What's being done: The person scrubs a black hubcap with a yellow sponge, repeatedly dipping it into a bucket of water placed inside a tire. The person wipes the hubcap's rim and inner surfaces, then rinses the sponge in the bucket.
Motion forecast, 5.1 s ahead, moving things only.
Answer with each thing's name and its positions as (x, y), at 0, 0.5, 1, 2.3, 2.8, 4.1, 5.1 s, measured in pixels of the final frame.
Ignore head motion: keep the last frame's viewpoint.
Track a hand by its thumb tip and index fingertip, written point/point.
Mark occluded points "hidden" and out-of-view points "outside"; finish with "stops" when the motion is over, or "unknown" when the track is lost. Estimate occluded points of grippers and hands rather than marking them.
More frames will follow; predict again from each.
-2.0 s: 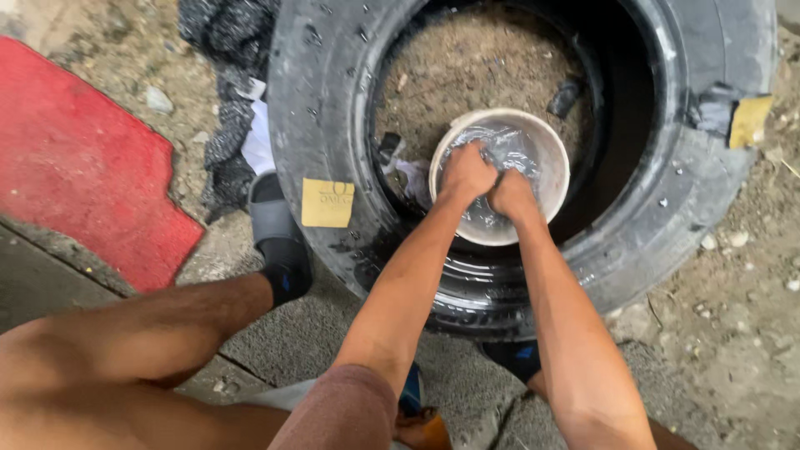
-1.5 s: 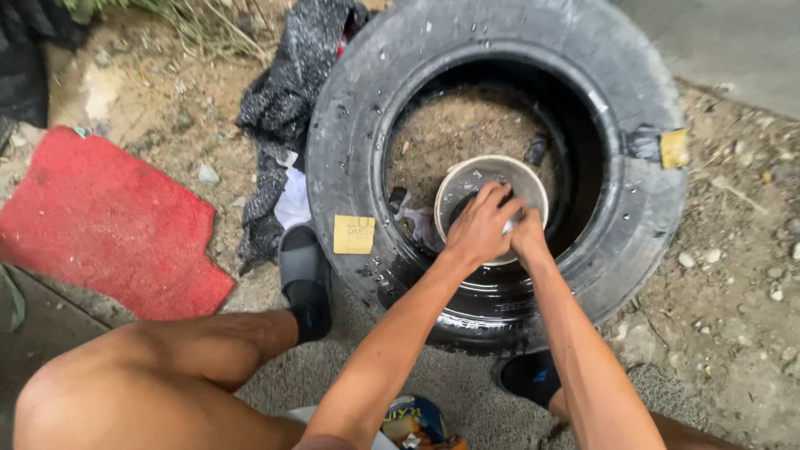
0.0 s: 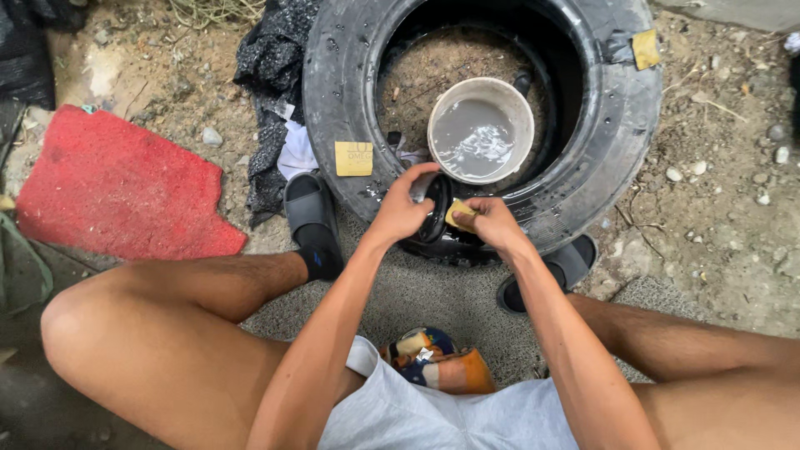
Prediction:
black and silver round hubcap: (434, 207) (437, 212) (431, 219) (434, 216) (437, 218) (432, 224) (417, 231)
left hand: (436, 200)/(443, 160) (455, 201)/(457, 180) (447, 194)/(442, 185) (448, 189)/(450, 191) (452, 194)/(453, 194) (445, 202)/(446, 196) (425, 210)/(426, 199)
right hand: (452, 213)/(449, 213) (464, 213)/(465, 213) (456, 215)/(459, 212) (452, 227)/(449, 235) (443, 241)/(449, 242) (446, 248)/(442, 253) (445, 226)/(446, 219)

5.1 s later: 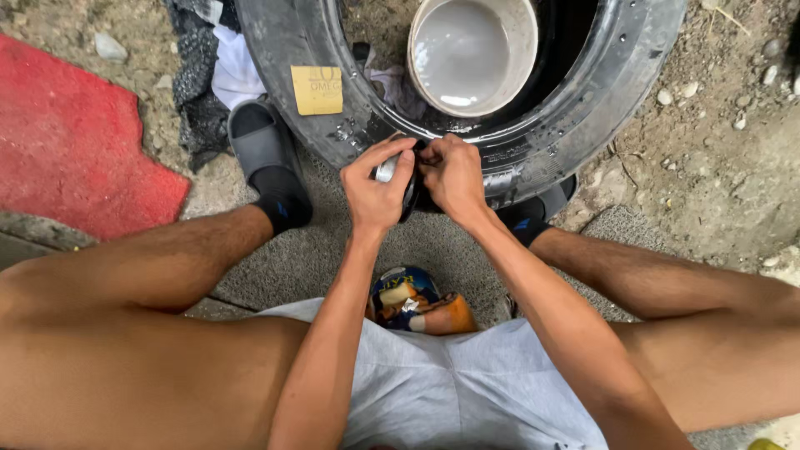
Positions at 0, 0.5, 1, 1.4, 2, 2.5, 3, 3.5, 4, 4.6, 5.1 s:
black and silver round hubcap: (400, 177) (401, 179) (405, 186) (403, 183) (401, 181) (402, 183) (402, 186) (414, 172) (405, 168) (449, 103) (458, 49)
small folded yellow sponge: hidden hidden hidden hidden hidden hidden hidden (441, 190) (450, 171) (494, 129) (472, 61)
left hand: (408, 153)/(408, 139) (411, 154)/(412, 142) (420, 169)/(423, 154) (417, 166)/(419, 153) (414, 164)/(415, 150) (410, 164)/(412, 151) (410, 170)/(413, 155) (421, 157)/(422, 143) (410, 172)/(377, 148) (468, 121)/(427, 86) (478, 53)/(437, 21)
right hand: (426, 165)/(427, 157) (419, 169)/(425, 165) (423, 201)/(422, 208) (414, 214)/(410, 216) (408, 207)/(410, 213) (431, 185)/(430, 183) (418, 183)/(428, 186) (442, 180)/(447, 181) (441, 165)/(444, 166) (491, 118)/(488, 117) (465, 48)/(456, 45)

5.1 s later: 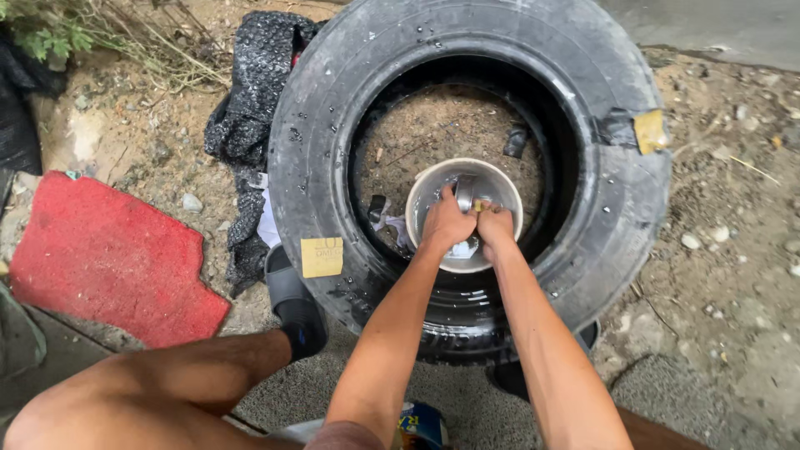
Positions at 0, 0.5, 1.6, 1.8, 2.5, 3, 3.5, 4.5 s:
black and silver round hubcap: (464, 200) (461, 197) (422, 289) (423, 303) (431, 305) (422, 299) (430, 302) (436, 306)
small folded yellow sponge: (481, 206) hidden (484, 275) (466, 302) hidden hidden hidden hidden
left hand: (480, 206)/(446, 177) (479, 214)/(443, 180) (430, 279)/(416, 263) (434, 293)/(416, 279) (448, 300)/(431, 279) (435, 288)/(430, 281) (444, 298)/(437, 286) (440, 307)/(433, 279)
right hand: (474, 196)/(466, 193) (463, 208)/(477, 195) (473, 266)/(471, 266) (456, 295)/(460, 297) (451, 304)/(456, 307) (447, 318)/(441, 316) (435, 324)/(437, 325) (452, 312)/(449, 313)

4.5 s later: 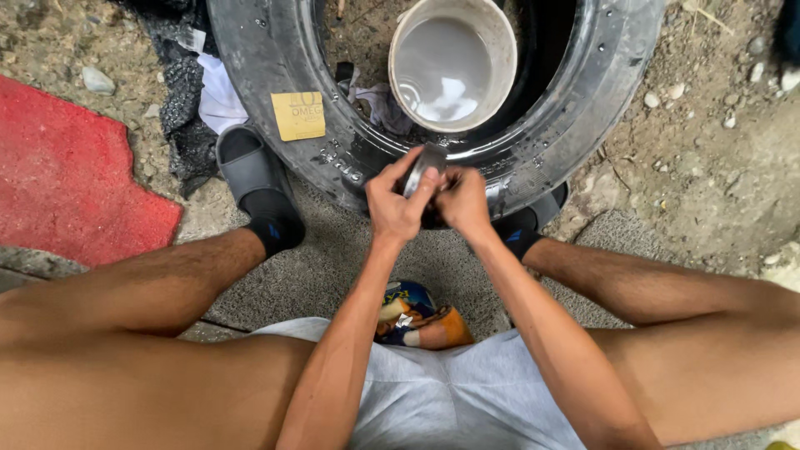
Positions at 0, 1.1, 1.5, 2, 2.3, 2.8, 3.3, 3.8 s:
black and silver round hubcap: (425, 175) (417, 165) (417, 171) (416, 163) (421, 173) (427, 158) (415, 180) (411, 164)
left hand: (432, 173)/(418, 149) (413, 160)/(406, 141) (413, 160)/(406, 140) (415, 144)/(407, 133) (424, 133)/(420, 136) (434, 134)/(421, 124) (422, 137)/(414, 165) (418, 140)/(413, 132)
right hand: (435, 189)/(432, 190) (434, 168)/(437, 172) (438, 180)/(432, 179) (436, 192)/(427, 192) (442, 157)/(447, 146) (432, 188)/(438, 189) (437, 164)/(444, 156) (439, 149)/(445, 139)

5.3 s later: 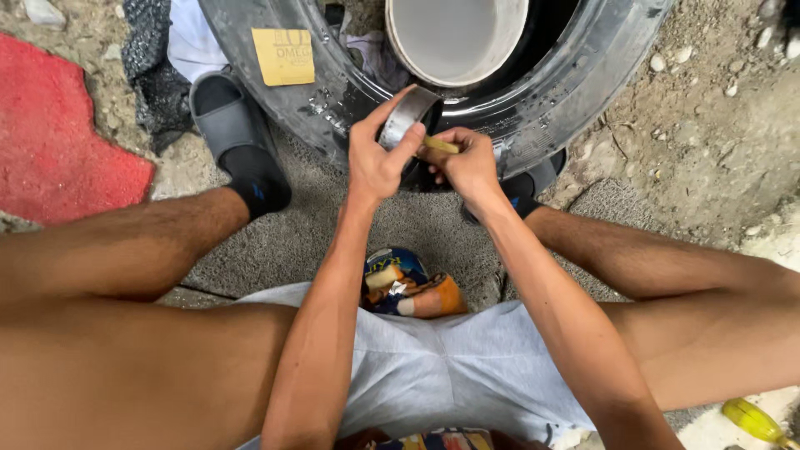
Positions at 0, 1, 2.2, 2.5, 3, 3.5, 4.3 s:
black and silver round hubcap: (411, 125) (411, 130) (415, 115) (412, 108) (419, 103) (420, 109) (422, 130)
left hand: (418, 129)/(414, 91) (419, 139)/(407, 95) (422, 114)/(412, 86) (424, 97)/(409, 77) (434, 82)/(424, 78) (435, 83)/(421, 91) (446, 128)/(401, 95)
right hand: (421, 149)/(428, 149) (425, 144)/(425, 148) (421, 146)/(430, 153) (436, 115)/(446, 112) (436, 117)/(448, 111) (435, 143)/(439, 143) (431, 147)/(440, 141)

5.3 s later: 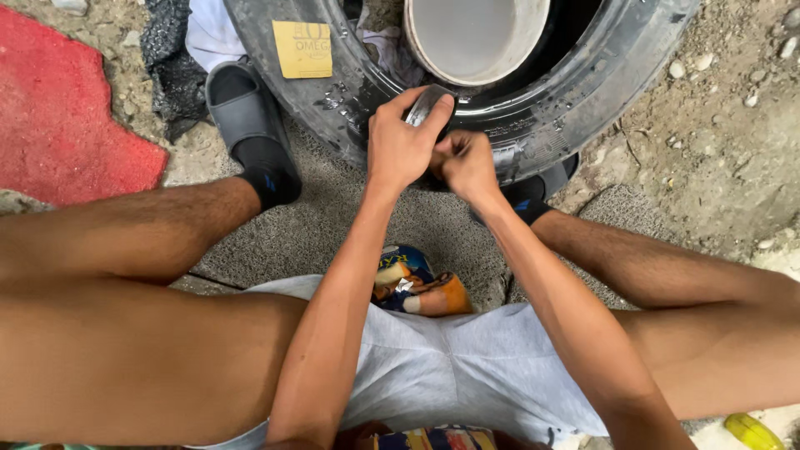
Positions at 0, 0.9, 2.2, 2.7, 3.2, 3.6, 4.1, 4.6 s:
small folded yellow sponge: hidden (441, 160) hidden hidden hidden hidden (422, 187) (425, 186)
left hand: (447, 99)/(433, 91) (449, 91)/(435, 88) (452, 108)/(436, 95) (462, 113)/(444, 100) (452, 110)/(435, 99) (449, 107)/(432, 97) (458, 112)/(441, 99) (456, 113)/(438, 100)
right hand: (429, 152)/(433, 158) (428, 160)/(432, 164) (443, 125)/(448, 129) (422, 163)/(422, 173) (429, 154)/(431, 160) (435, 136)/(440, 142) (421, 171)/(418, 171) (417, 169)/(414, 177)

